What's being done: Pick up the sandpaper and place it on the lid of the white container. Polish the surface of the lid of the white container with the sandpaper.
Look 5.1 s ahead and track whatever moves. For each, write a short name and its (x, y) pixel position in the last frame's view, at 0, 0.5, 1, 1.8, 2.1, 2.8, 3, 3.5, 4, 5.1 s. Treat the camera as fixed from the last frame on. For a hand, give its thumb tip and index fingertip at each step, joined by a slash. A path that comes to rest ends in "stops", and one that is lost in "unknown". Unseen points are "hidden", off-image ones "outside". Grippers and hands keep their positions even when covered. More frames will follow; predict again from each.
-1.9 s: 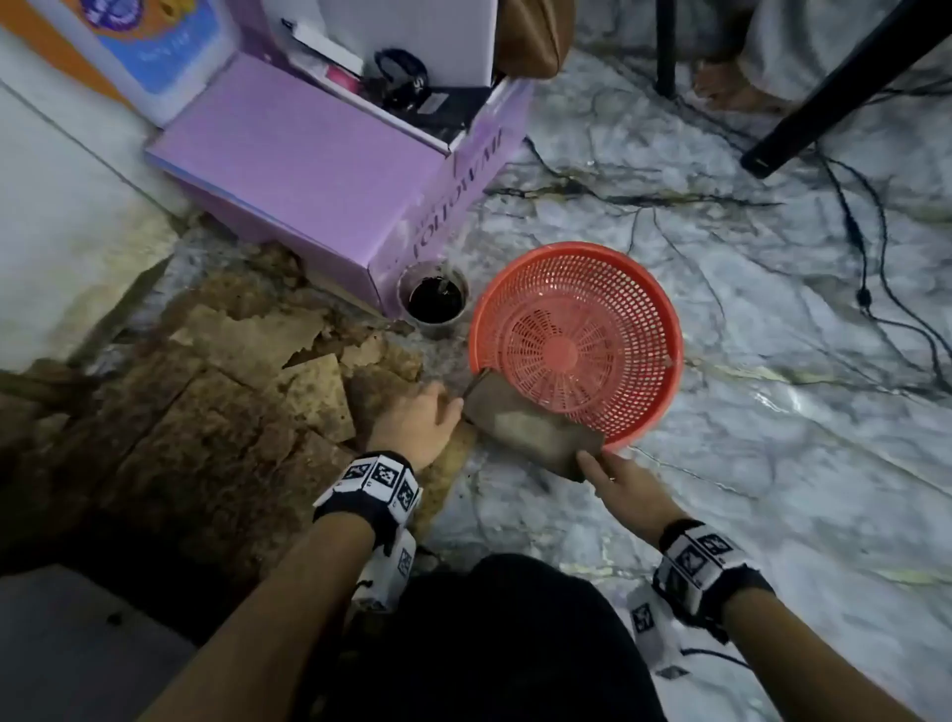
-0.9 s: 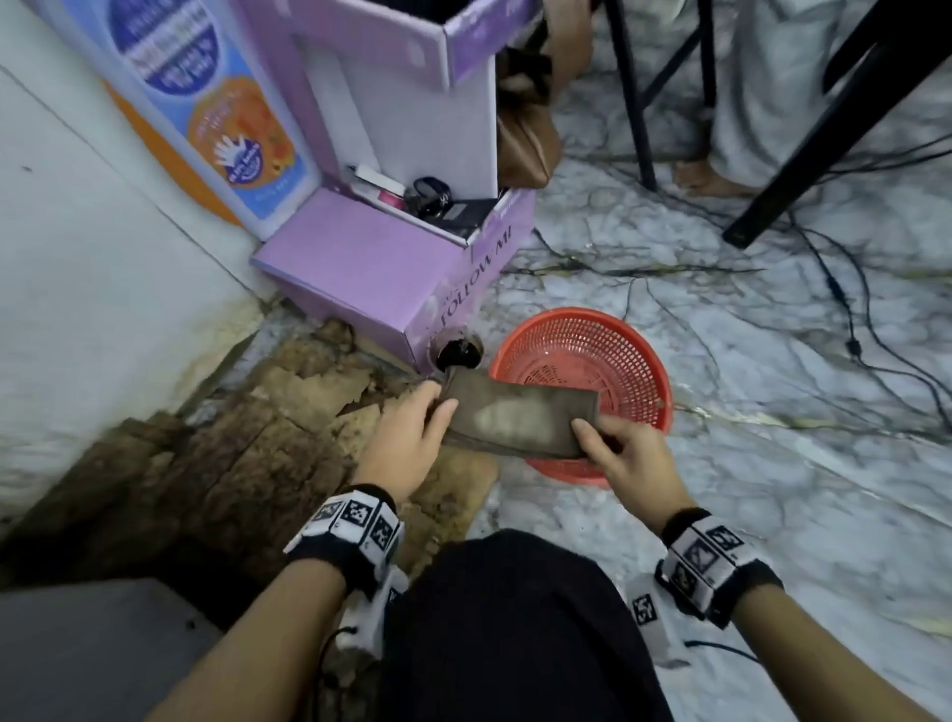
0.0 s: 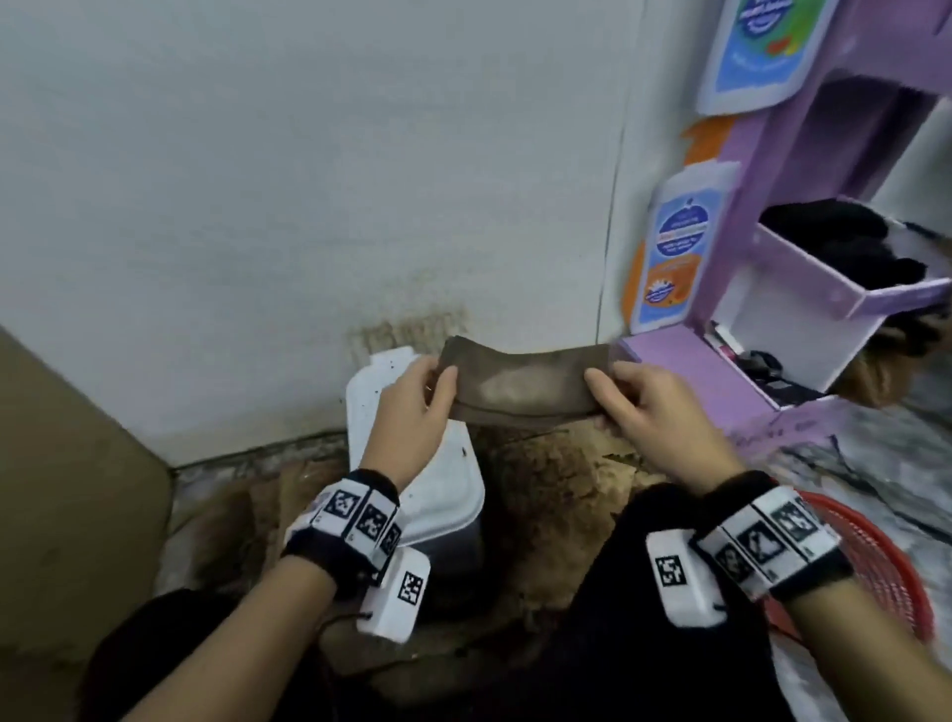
folded dark brown sandpaper: (524, 383) (418, 442) (434, 455) (424, 448) (422, 445) (434, 467) (435, 468) (421, 418) (432, 454) (431, 439)
left hand: (453, 368)/(456, 389) (361, 407)/(366, 417) (412, 395)/(413, 400) (385, 477)/(339, 440) (410, 525)/(347, 448) (417, 522)/(358, 451) (417, 519)/(366, 449) (413, 515)/(361, 444) stops
right hand: (589, 373)/(614, 412) (467, 454)/(489, 489) (439, 507)/(459, 552) (412, 469)/(413, 429) (412, 461)/(415, 417) (425, 491)/(425, 445) (427, 489)/(426, 445) (407, 424)/(407, 389) (418, 463)/(419, 423) (417, 445)/(418, 409)

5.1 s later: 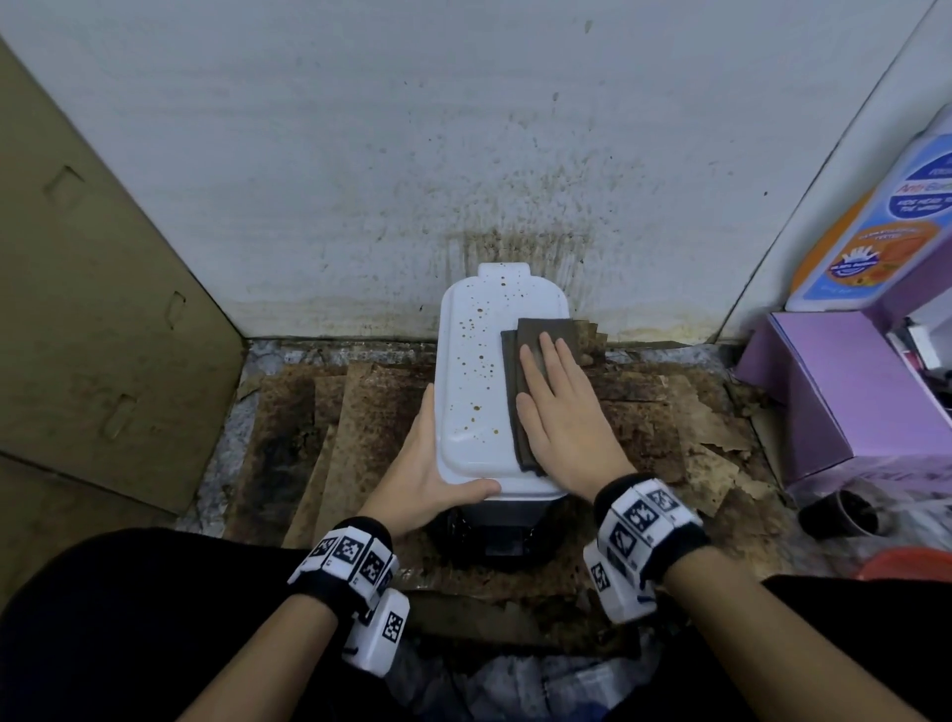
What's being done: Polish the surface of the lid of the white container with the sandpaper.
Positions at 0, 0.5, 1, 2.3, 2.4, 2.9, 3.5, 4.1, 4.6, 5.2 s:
folded dark brown sandpaper: (541, 390) (539, 415) (538, 360) (545, 432) (544, 430) (537, 352) (540, 374) (539, 374) (527, 306) (538, 396)
right hand: (525, 394)/(531, 348) (527, 423)/(531, 373) (518, 368)/(539, 315) (527, 468)/(573, 405) (522, 464)/(573, 401) (533, 340)/(554, 308) (528, 381)/(538, 333) (527, 383)/(536, 332) (518, 310)/(526, 272) (528, 411)/(545, 351)

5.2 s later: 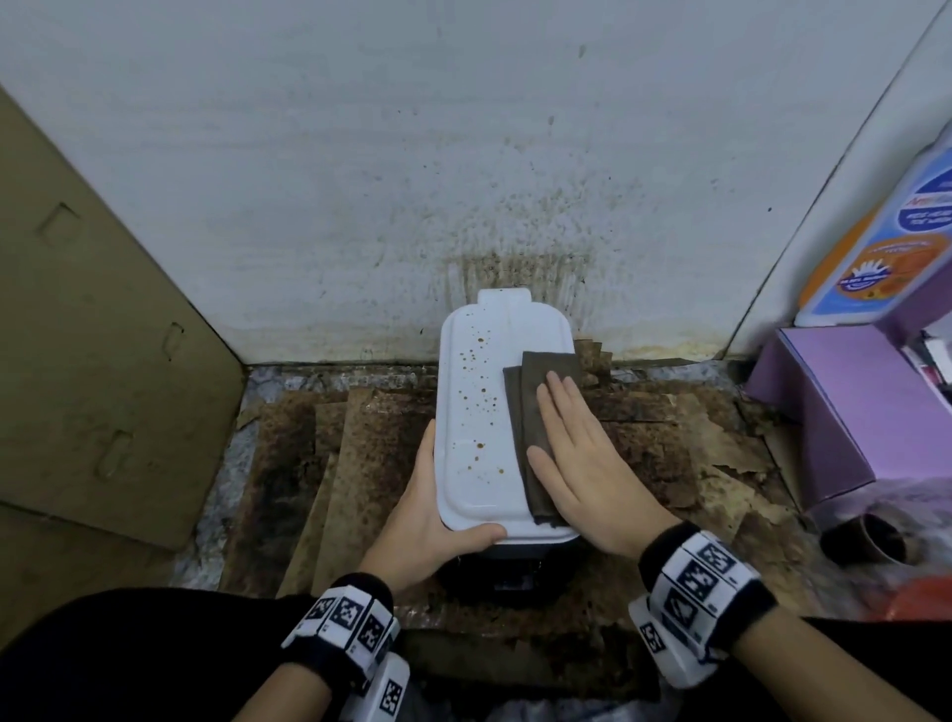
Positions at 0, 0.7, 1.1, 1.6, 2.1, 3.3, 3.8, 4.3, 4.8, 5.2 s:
folded dark brown sandpaper: (543, 432) (537, 349) (543, 371) (544, 442) (527, 348) (535, 383) (520, 329) (539, 410) (539, 438) (540, 407)
right hand: (532, 448)/(548, 384) (524, 358)/(554, 301) (531, 381)/(562, 324) (535, 458)/(569, 387) (516, 348)/(542, 306) (521, 388)/(530, 335) (508, 317)/(518, 288) (524, 416)/(532, 362) (523, 446)/(531, 387) (521, 411)/(532, 360)

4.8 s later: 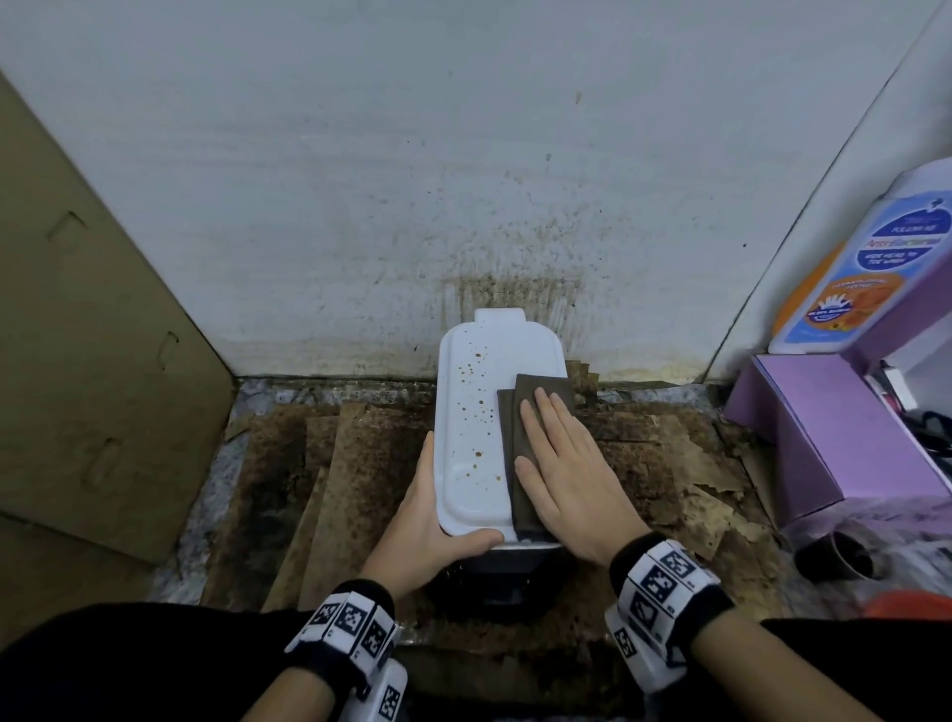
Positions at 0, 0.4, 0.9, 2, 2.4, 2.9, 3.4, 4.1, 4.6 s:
folded dark brown sandpaper: (535, 450) (536, 421) (538, 458) (468, 452) (473, 467) (474, 439) (473, 442) (463, 385) (462, 367)
left hand: (507, 529)/(445, 420) (507, 526)/(451, 419) (505, 528)/(455, 423) (494, 546)/(422, 423) (490, 575)/(391, 433) (528, 448)/(500, 403) (511, 462)/(493, 405) (498, 383)/(476, 340) (497, 362)/(473, 325)
right hand: (521, 456)/(529, 401) (519, 424)/(529, 376) (522, 470)/(532, 414) (445, 464)/(458, 412) (490, 444)/(504, 390) (547, 454)/(567, 408) (547, 457)/(567, 411) (544, 450)/(566, 402) (534, 456)/(567, 405)

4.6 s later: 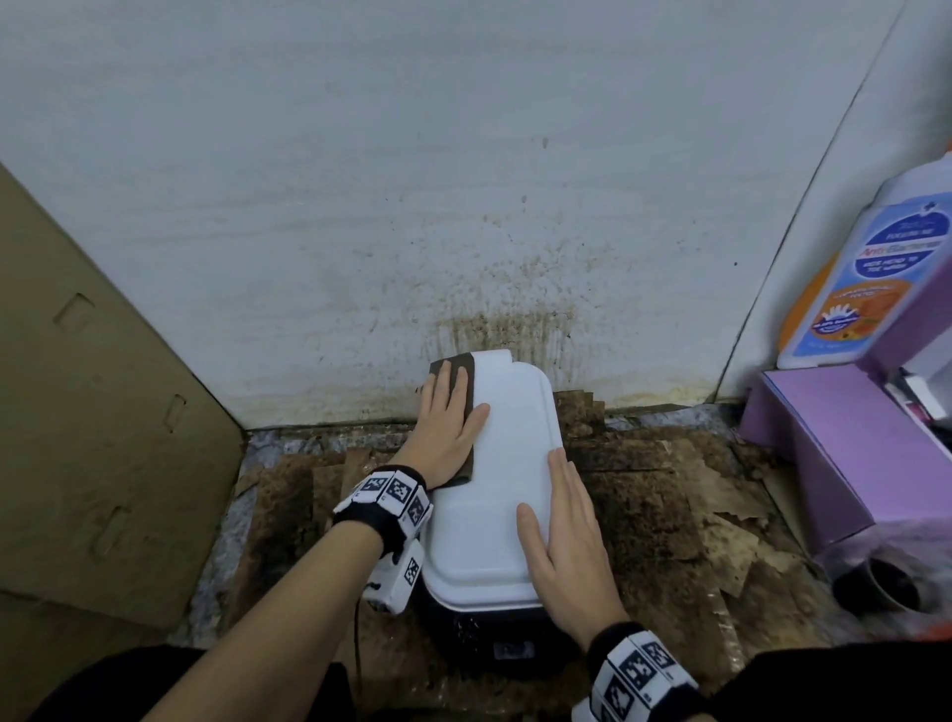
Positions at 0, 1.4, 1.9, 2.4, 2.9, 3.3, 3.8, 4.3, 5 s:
folded dark brown sandpaper: (451, 415) (454, 401) (450, 485) (453, 436) (465, 390) (465, 435) (464, 504) (462, 440) (469, 503)
left hand: (484, 408)/(460, 371) (470, 393)/(464, 358) (483, 485)/(460, 427) (481, 433)/(471, 388) (489, 386)/(487, 348) (494, 438)/(489, 391) (500, 517)/(492, 455) (490, 435)/(484, 391) (514, 512)/(494, 450)
right hand: (523, 508)/(555, 450) (530, 500)/(551, 447) (533, 509)/(562, 450) (536, 503)/(562, 449) stops

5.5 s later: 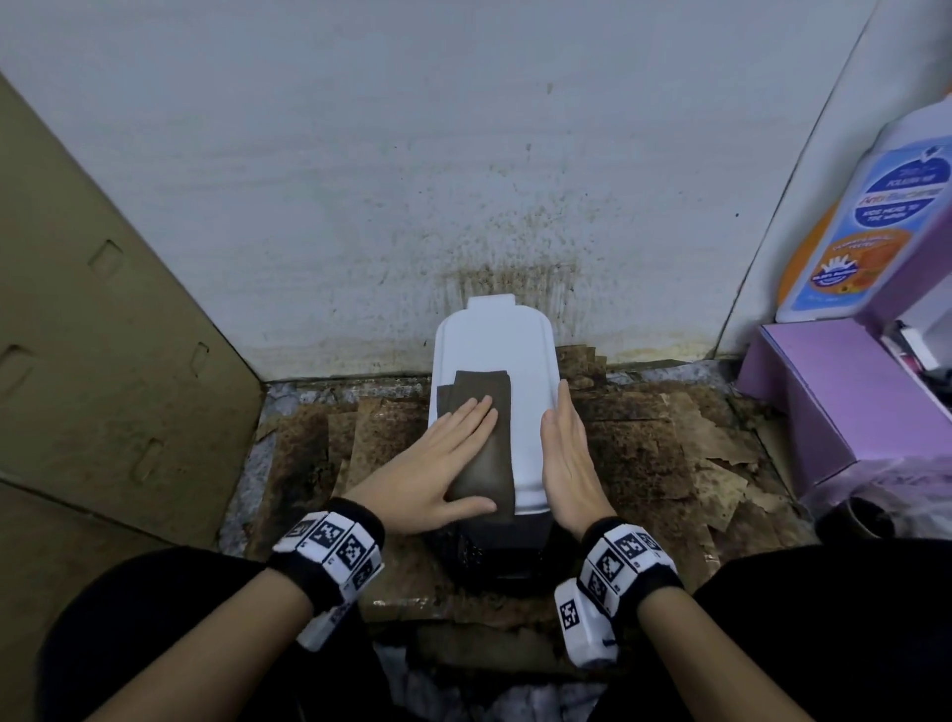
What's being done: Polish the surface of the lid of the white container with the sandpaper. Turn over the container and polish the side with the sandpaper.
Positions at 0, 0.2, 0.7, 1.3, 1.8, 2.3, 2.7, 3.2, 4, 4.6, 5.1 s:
folded dark brown sandpaper: (479, 442) (485, 443) (515, 437) (513, 429) (528, 430) (538, 397) (546, 412) (483, 430) (422, 405) (432, 346) (430, 393)
white lidded plastic container: (495, 426) (495, 425) (496, 428) (497, 425) (495, 422) (494, 421) (493, 422) (447, 422) (422, 412) stops
left hand: (498, 501)/(495, 409) (511, 503)/(502, 415) (549, 501)/(539, 410) (464, 411)/(455, 385) (467, 414)/(453, 378) (471, 414)/(449, 376) (470, 414)/(451, 378) (408, 417)/(401, 374) (388, 398)/(390, 372) (393, 397)/(392, 364) (396, 398)/(394, 366)
right hand: (547, 410)/(563, 379) (553, 407)/(569, 378) (563, 401)/(577, 374) (493, 438)/(505, 395) (527, 425)/(549, 388) (531, 379)/(545, 341) (536, 402)/(560, 365) (474, 433)/(507, 389) (425, 389)/(443, 357) (426, 317)/(435, 301) (422, 403)/(443, 363)

